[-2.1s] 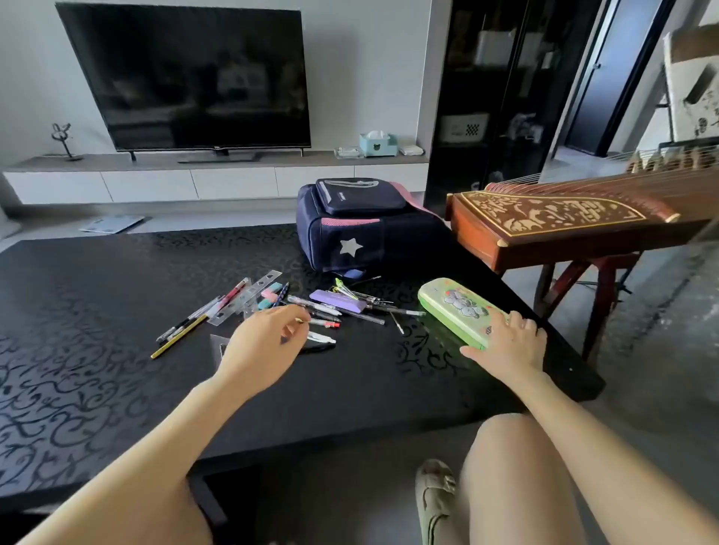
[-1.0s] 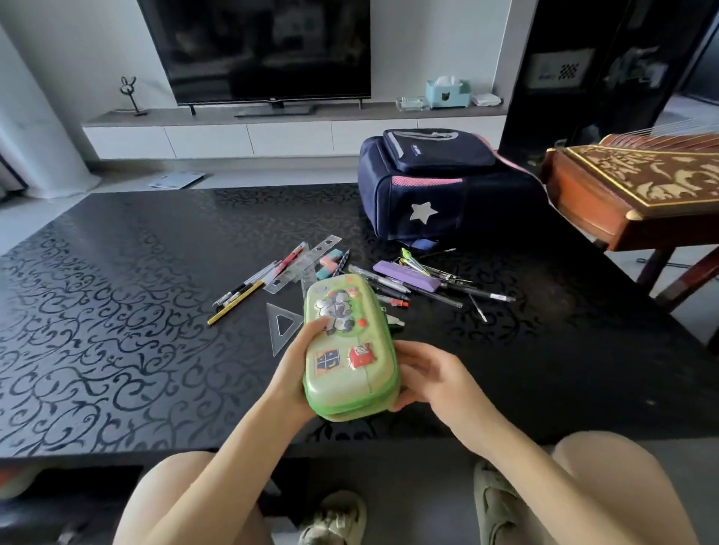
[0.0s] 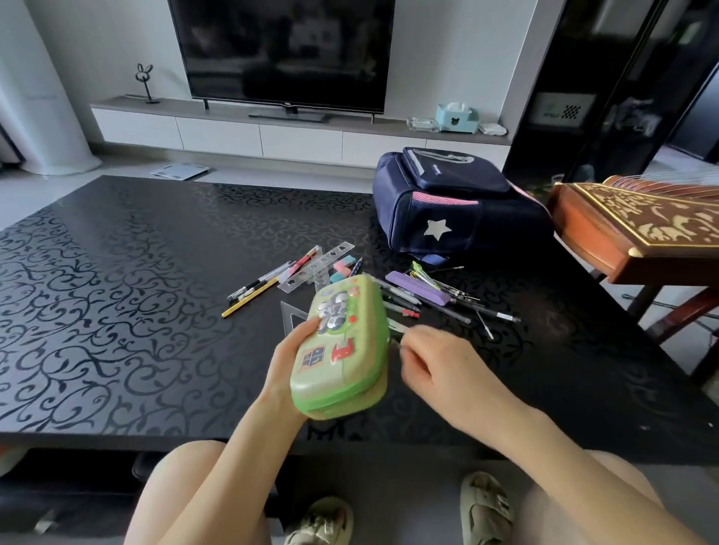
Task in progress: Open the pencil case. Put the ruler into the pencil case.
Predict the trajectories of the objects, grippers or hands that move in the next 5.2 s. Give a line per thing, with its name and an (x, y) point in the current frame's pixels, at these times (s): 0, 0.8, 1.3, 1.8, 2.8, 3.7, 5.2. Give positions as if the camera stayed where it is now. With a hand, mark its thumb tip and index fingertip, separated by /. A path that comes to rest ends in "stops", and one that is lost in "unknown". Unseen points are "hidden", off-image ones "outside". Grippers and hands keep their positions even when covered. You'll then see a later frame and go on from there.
green pencil case: (340, 346) (368, 383) (384, 387) (391, 383) (382, 373) (388, 365) (388, 365)
clear stencil ruler: (321, 278) (321, 278) (321, 278) (321, 278) (321, 278) (268, 324) (457, 351)
clear set square: (291, 317) (291, 317) (291, 317) (291, 317) hidden (225, 345) hidden
left hand: (336, 320)/(353, 322) (381, 371)/(383, 366) (390, 355)/(386, 340) (346, 352)/(356, 339) (335, 301)/(333, 311) (246, 348)/(250, 326) (332, 376)/(370, 359)
right hand: (402, 348)/(417, 367) (427, 402)/(447, 325) (426, 421)/(417, 347) (435, 295)/(423, 324) (424, 288)/(427, 290) (271, 331)/(288, 313) (507, 339)/(521, 322)

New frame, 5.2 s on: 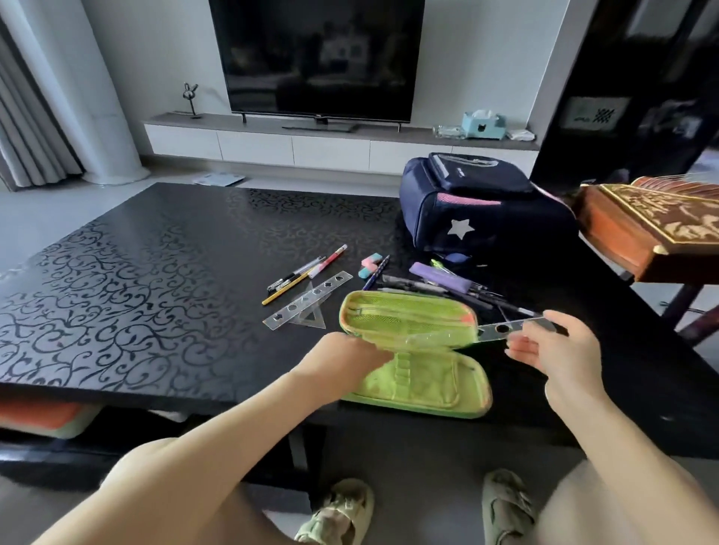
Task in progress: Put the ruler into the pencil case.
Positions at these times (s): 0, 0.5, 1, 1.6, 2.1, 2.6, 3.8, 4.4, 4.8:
clear stencil ruler: (477, 334) (494, 361) (491, 385) (420, 371) (415, 386) stops
clear stencil ruler: (308, 300) (308, 300) (308, 300) (308, 300) (308, 300) (308, 300) (321, 291) (335, 291) (418, 351)
left hand: (362, 356)/(396, 343) (380, 390)/(401, 366) (371, 363)/(377, 358) (392, 325)/(400, 318) (385, 321)/(396, 321) (396, 371)/(391, 369) (294, 313)/(297, 317) (334, 324)/(333, 320) (363, 353)/(374, 353)
right hand: (525, 325)/(540, 311) (548, 359)/(551, 345) (552, 382)/(553, 367) (474, 363)/(478, 348) (443, 331)/(445, 329) (438, 323)/(447, 322) (411, 311)/(414, 294) (373, 309)/(384, 292) (504, 311)/(504, 310)

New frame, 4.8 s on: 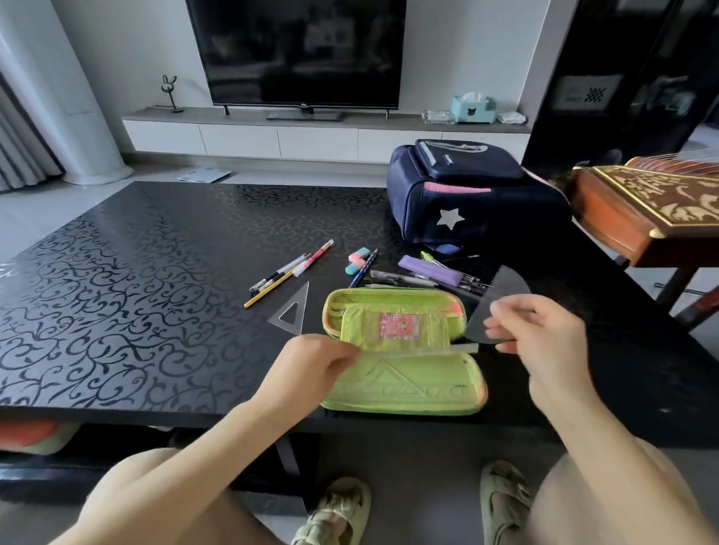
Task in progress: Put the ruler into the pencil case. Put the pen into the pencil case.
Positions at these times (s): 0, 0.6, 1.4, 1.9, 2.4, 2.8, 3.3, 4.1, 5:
clear stencil ruler: (404, 353) (408, 388) hidden hidden hidden hidden hidden hidden hidden
clear narrow set square: (291, 312) (291, 312) (291, 312) (294, 348) (290, 331) (383, 383) (389, 382) hidden hidden
clear protractor: (497, 303) (518, 326) (410, 375) (405, 381) (405, 381) (405, 381) (405, 381) hidden hidden
blue dotted pencil: (364, 269) (364, 269) (364, 269) (364, 269) (364, 269) (364, 269) (364, 269) (364, 269) (383, 305)
left hand: (347, 357)/(359, 357) (370, 390)/(375, 359) (317, 340)/(325, 340) (297, 392)/(300, 346) (266, 350)/(280, 333) (348, 392)/(379, 383) (344, 323)/(336, 309) (351, 307)/(354, 309) (337, 293)/(342, 312)
right hand: (494, 308)/(494, 306) (513, 326)/(513, 324) (424, 365)/(411, 354) (398, 367)/(391, 359) (439, 371)/(432, 365) (460, 345)/(456, 326) (425, 348)/(417, 332) (400, 271)/(403, 273) (366, 306)/(366, 302)

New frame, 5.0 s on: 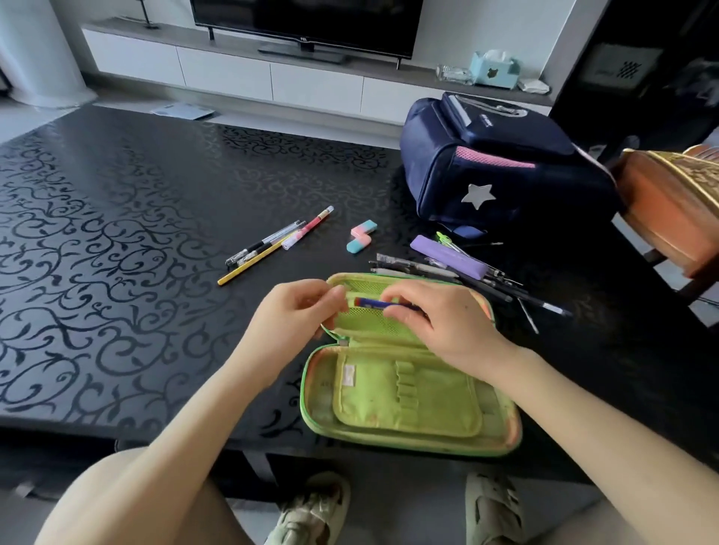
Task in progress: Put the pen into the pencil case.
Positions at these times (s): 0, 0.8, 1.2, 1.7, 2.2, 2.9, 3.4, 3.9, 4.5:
blue dotted pencil: (402, 306) (333, 354) (326, 354) (397, 366) stops
yellow pencil: (254, 261) (254, 261) (254, 261) (254, 261) (271, 248) (284, 294) (331, 370) (364, 374) (320, 363)
left hand: (344, 285)/(348, 312) (271, 338)/(286, 340) (266, 333)/(279, 334) (355, 356)/(360, 353) (256, 278)/(248, 267) (227, 318)/(227, 324) (242, 388)/(265, 382) (261, 385)/(294, 379) (211, 373)/(245, 367)
right hand: (381, 307)/(379, 299) (456, 381)/(449, 378) (456, 381)/(447, 379) (454, 384)/(448, 382) (418, 322)/(413, 327) (442, 368)/(439, 371) (457, 386)/(453, 389) (461, 384)/(453, 379) (466, 383)/(455, 375)

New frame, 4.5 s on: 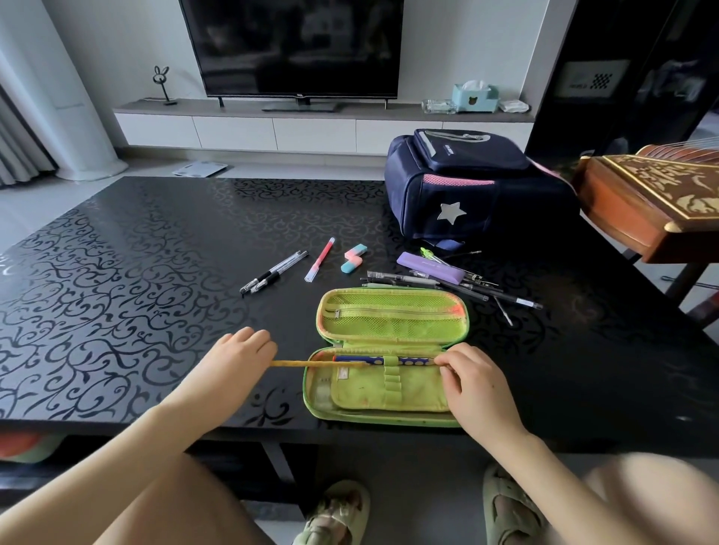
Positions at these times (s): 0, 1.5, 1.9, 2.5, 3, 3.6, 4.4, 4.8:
yellow pencil: (320, 364) (365, 367) stops
clear gel pen with black grip: (277, 273) (277, 273) (289, 267) (314, 375) (347, 374) (374, 376) (365, 374) (365, 374)
clear gel pen with black cap: (270, 272) (270, 272) (270, 272) (270, 272) (270, 272) (270, 272) (273, 277) (324, 364)
left hand: (232, 378)/(258, 369) (263, 299)/(261, 300) (267, 279)/(272, 273) (278, 377)/(285, 380) (276, 377)/(295, 381) (346, 364)/(352, 347) (255, 283)/(253, 286) (278, 364)/(283, 361)
right hand: (445, 370)/(435, 365) (433, 373)/(415, 357) (410, 342)/(396, 333) (435, 384)/(422, 380) (435, 391)/(421, 379) (436, 388)/(419, 373) (397, 344)/(385, 335) (437, 375)/(426, 365)

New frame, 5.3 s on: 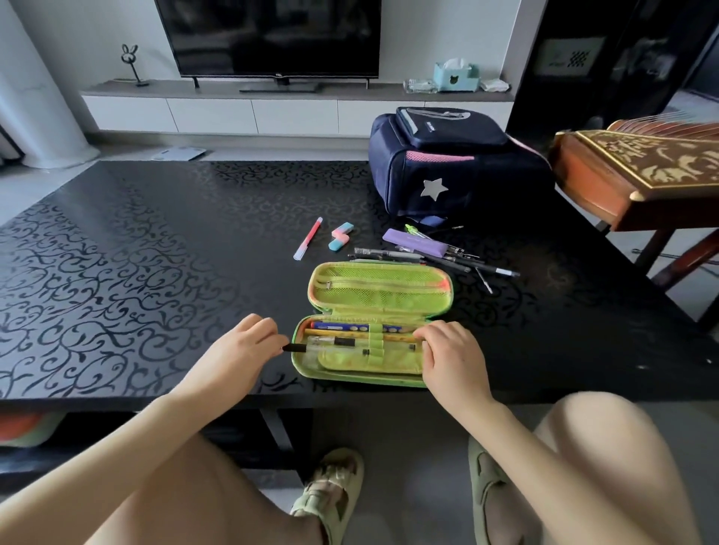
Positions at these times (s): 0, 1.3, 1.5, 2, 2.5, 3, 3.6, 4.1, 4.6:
green pencil case: (377, 324) (386, 328) (384, 329) (384, 334) (386, 338) (379, 329) (382, 337) (383, 338) (381, 332)
clear gel pen with black cap: (326, 349) (362, 338) stops
flat purple box: (415, 243) (415, 243) (415, 243) (415, 243) (408, 241) (392, 273) (378, 308) stops
bunch of pen refills with green tip: (422, 235) (422, 235) (422, 235) (422, 235) (422, 235) (422, 235) (420, 238) (424, 221) (376, 279)
left hand: (267, 353)/(285, 347) (307, 284)/(320, 282) (306, 282)/(324, 282) (311, 291)/(324, 285) (354, 294)/(343, 291) (345, 277)/(345, 282) (347, 283)/(347, 291) stops
right hand: (429, 351)/(417, 342) (317, 289)/(336, 291) (333, 287)/(341, 293) (440, 281)/(441, 287) (424, 249)/(432, 247) (399, 279)/(392, 274) (423, 242)/(436, 235) (440, 225)/(442, 245) (382, 278)/(399, 293)

